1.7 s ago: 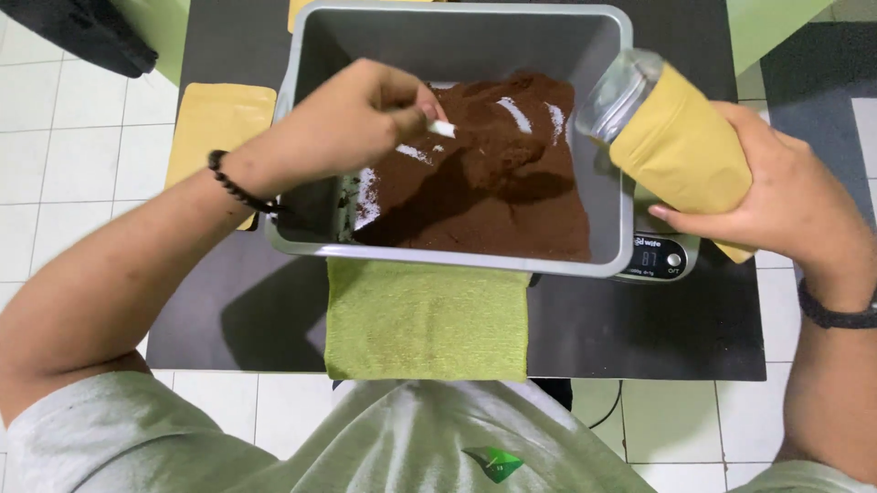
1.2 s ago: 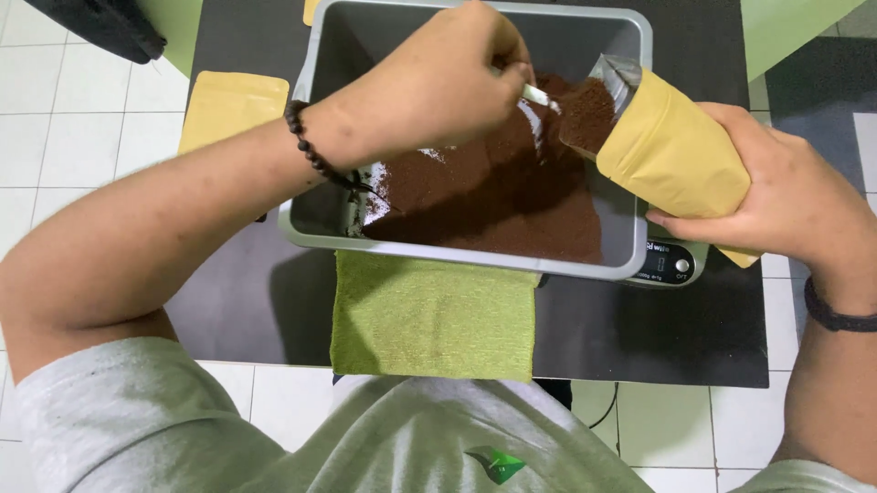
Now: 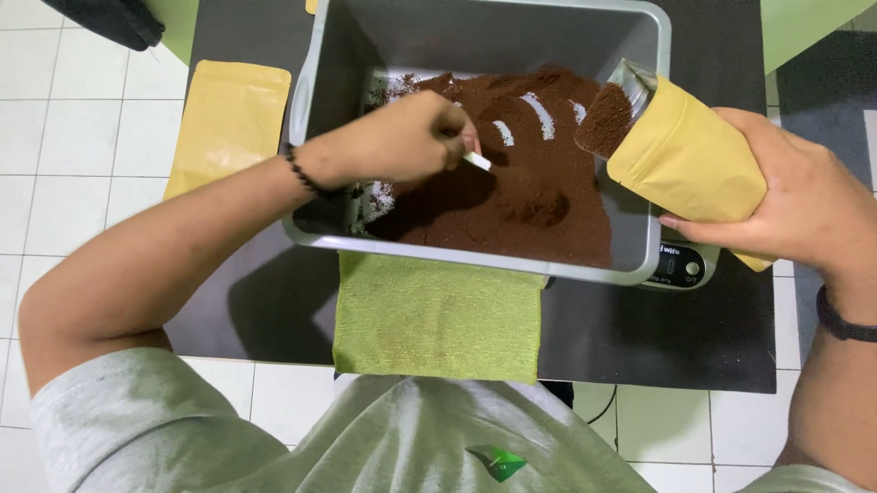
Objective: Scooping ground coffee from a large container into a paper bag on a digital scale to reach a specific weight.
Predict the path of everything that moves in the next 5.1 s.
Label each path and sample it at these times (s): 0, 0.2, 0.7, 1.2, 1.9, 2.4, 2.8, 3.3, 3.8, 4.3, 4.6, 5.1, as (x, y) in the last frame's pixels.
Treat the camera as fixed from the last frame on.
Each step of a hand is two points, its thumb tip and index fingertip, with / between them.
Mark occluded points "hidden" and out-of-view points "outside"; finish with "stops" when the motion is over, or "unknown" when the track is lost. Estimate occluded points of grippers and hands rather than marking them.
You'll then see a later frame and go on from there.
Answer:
white plastic spoon: (485, 164) (458, 121) (644, 122) outside (508, 87) (519, 183) (513, 156) (492, 81) (622, 47) (516, 77) (542, 110) (526, 169)
open yellow-brown paper bag: (681, 157) (678, 157) (688, 152) (788, 109) (779, 138) (760, 144) (754, 122) (679, 146) (700, 147) (788, 134) (778, 142) (781, 140)
left hand: (470, 146)/(471, 171) (443, 94)/(436, 127) (621, 110)/(603, 120) outside (470, 76)/(468, 89) (504, 168)/(515, 181) (500, 128)/(497, 159) (457, 47)/(466, 79) (539, 79)/(572, 38) (507, 76)/(481, 84) (511, 97)/(510, 109) (514, 153)/(516, 168)
right hand: (672, 229)/(703, 118) (675, 228)/(697, 118) (666, 225)/(690, 113) (683, 182)/(710, 124) (721, 221)/(770, 111) (726, 219)/(769, 129) (671, 169)/(735, 115) (679, 222)/(703, 109) (672, 220)/(713, 107) (682, 209)/(731, 115) (739, 233)/(796, 132) (691, 215)/(758, 102)

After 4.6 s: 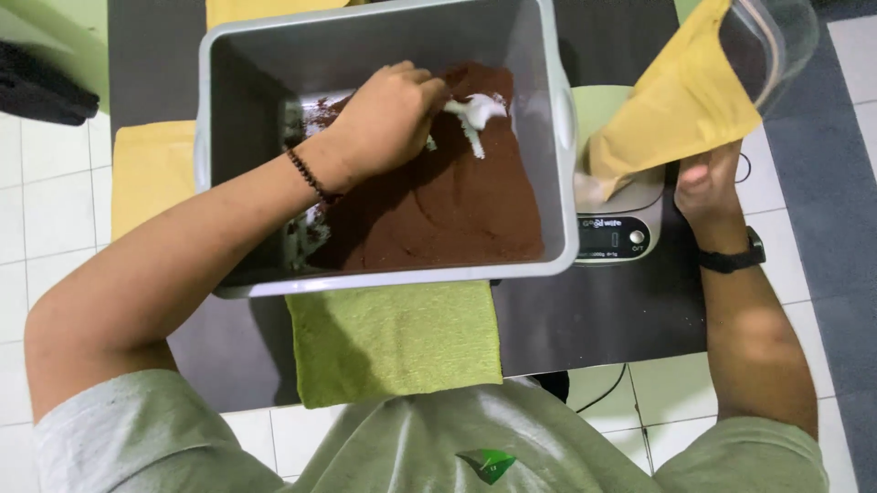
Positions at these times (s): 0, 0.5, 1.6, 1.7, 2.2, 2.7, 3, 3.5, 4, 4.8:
white plastic spoon: (460, 108) (454, 172) (495, 115) (454, 87) (390, 95) (427, 94) (461, 132) (444, 149) (392, 76) (392, 91)
open yellow-brown paper bag: (689, 96) (684, 96) (597, 116) (609, 112) (684, 93) (678, 101) (673, 100) (664, 79) (596, 112) (682, 100)
left hand: (426, 102)/(429, 115) (438, 159)/(445, 173) (475, 147)/(477, 114) (402, 111)/(420, 81) (356, 93)/(356, 101) (404, 84)/(390, 97) (432, 122)/(444, 127) (420, 126)/(409, 159) (333, 49)/(337, 85) (369, 88)/(359, 96)
right hand: (672, 195)/(705, 81) (616, 188)/(656, 62) (591, 197)/(597, 75) (601, 192)/(618, 78) (605, 189)/(630, 73) (705, 159)/(710, 94) (681, 170)/(700, 86) (590, 143)/(604, 94) (602, 190)/(606, 72) (598, 183)/(625, 82)

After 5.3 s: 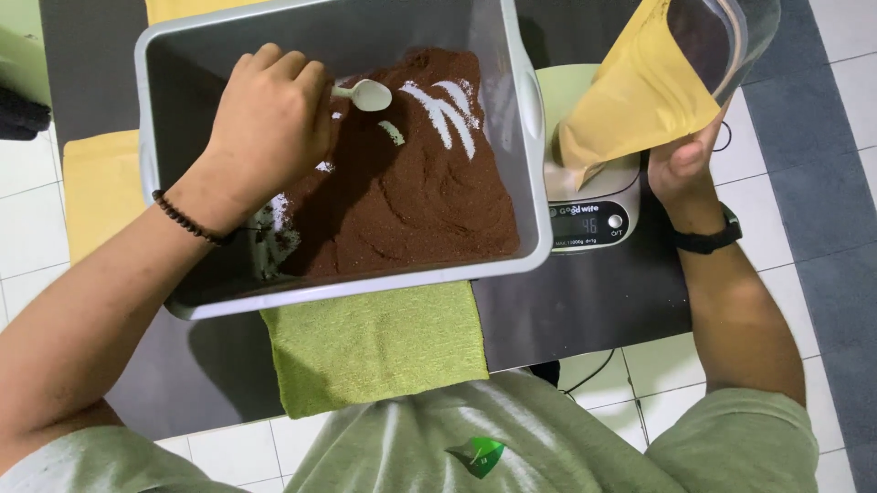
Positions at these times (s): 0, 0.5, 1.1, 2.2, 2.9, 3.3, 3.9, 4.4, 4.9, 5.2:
white plastic spoon: (349, 93) (378, 127) (348, 122) (377, 88) (418, 142) (418, 142) (403, 101) (360, 86) (406, 63) (430, 69)
open yellow-brown paper bag: (655, 85) (653, 83) (609, 75) (665, 75) (657, 89) (656, 74) (571, 97) (654, 79) (650, 91) (650, 91)
left hand: (324, 95)/(304, 111) (348, 112)/(349, 125) (300, 110)/(316, 140) (350, 81)/(345, 93) (391, 128)/(396, 135) (386, 119)/(372, 154) (349, 122)/(357, 123) (343, 90)/(320, 107) (366, 74)/(376, 67) (404, 73)/(409, 74)
right hand: (633, 176)/(660, 54) (637, 160)/(656, 65) (575, 151)/(613, 50) (632, 178)/(663, 38) (638, 168)/(670, 65) (572, 139)/(589, 65) (567, 182)/(576, 58) (578, 156)/(593, 69) (751, 115)/(763, 26) (723, 115)/(752, 24)

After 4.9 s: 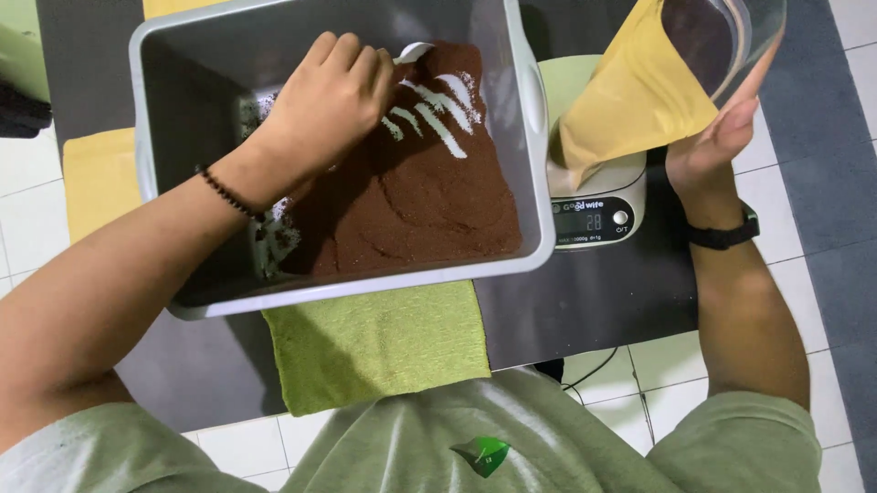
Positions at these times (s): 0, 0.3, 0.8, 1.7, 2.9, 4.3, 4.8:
white plastic spoon: (401, 59) (427, 64) (434, 152) (305, 85) (356, 95) hidden (333, 82)
open yellow-brown paper bag: (658, 85) (658, 85) (650, 71) (598, 62) (649, 85) (537, 109) (610, 61)
left hand: (361, 70)/(372, 63) (400, 69)/(406, 69) (414, 137)/(421, 153) (241, 67)/(251, 113) (321, 100)/(324, 94) (445, 147)/(441, 157) (276, 60)/(287, 119)
right hand: (758, 109)/(772, 15) (729, 110)/(761, 14) (579, 168)/(616, 31) (586, 151)/(607, 28) (733, 121)/(698, 41) (550, 183)/(548, 50) (558, 150)/(603, 28)

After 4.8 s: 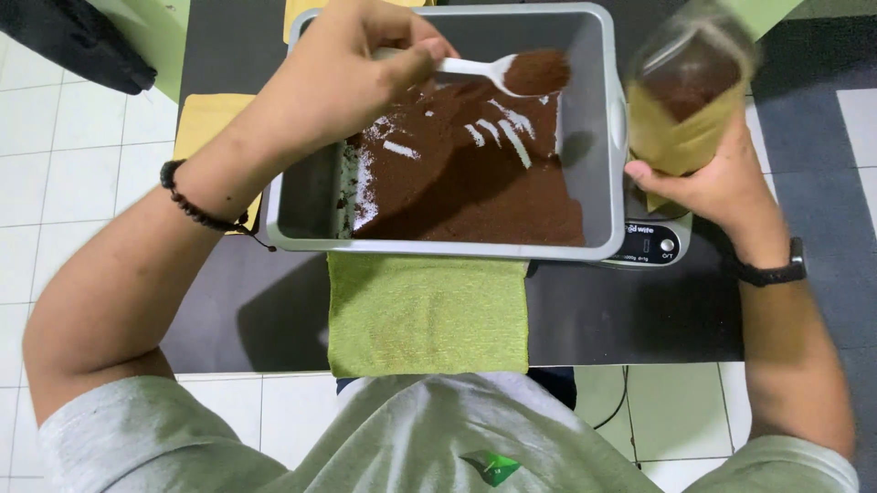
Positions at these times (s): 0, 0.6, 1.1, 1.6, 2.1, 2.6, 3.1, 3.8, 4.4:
white plastic spoon: (486, 68) (438, 108) (436, 115) (444, 82) (467, 154) (465, 123) (677, 18) (466, 76) (467, 91)
open yellow-brown paper bag: (687, 107) (713, 118) (711, 122) (713, 116) (720, 106) (687, 108) (680, 110) (718, 115) (712, 119)
left hand: (448, 43)/(439, 91) (399, 108)/(414, 100) (408, 121)/(409, 111) (409, 83)/(415, 77) (457, 135)/(441, 148) (438, 98)/(426, 128) (626, 27)/(631, 29) (431, 73)/(440, 65) (435, 84)/(442, 81)
right hand: (630, 172)/(688, 78) (711, 177)/(729, 77) (788, 153)/(782, 62) (630, 170)/(667, 92) (648, 158)/(690, 124) (631, 169)/(685, 98) (634, 166)/(680, 84) (674, 179)/(716, 77) (774, 144)/(806, 65)

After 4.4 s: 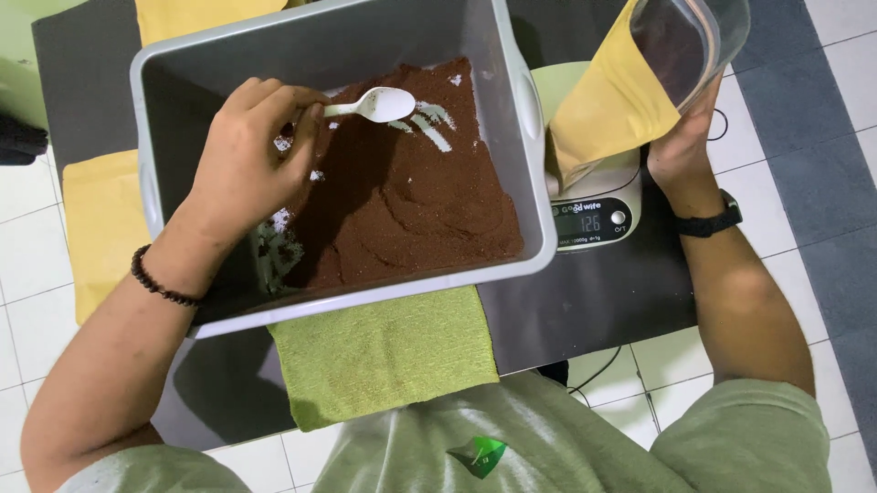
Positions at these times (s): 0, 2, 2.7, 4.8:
white plastic spoon: (356, 108) (673, 18) (340, 139) hidden
left hand: (315, 111)/(323, 104) (570, 12)/(598, 13) (300, 130)/(304, 147) (334, 5)/(323, 38)
right hand: (707, 96)/outside (755, 67)/outside (750, 57)/(718, 17) (741, 61)/(705, 34)

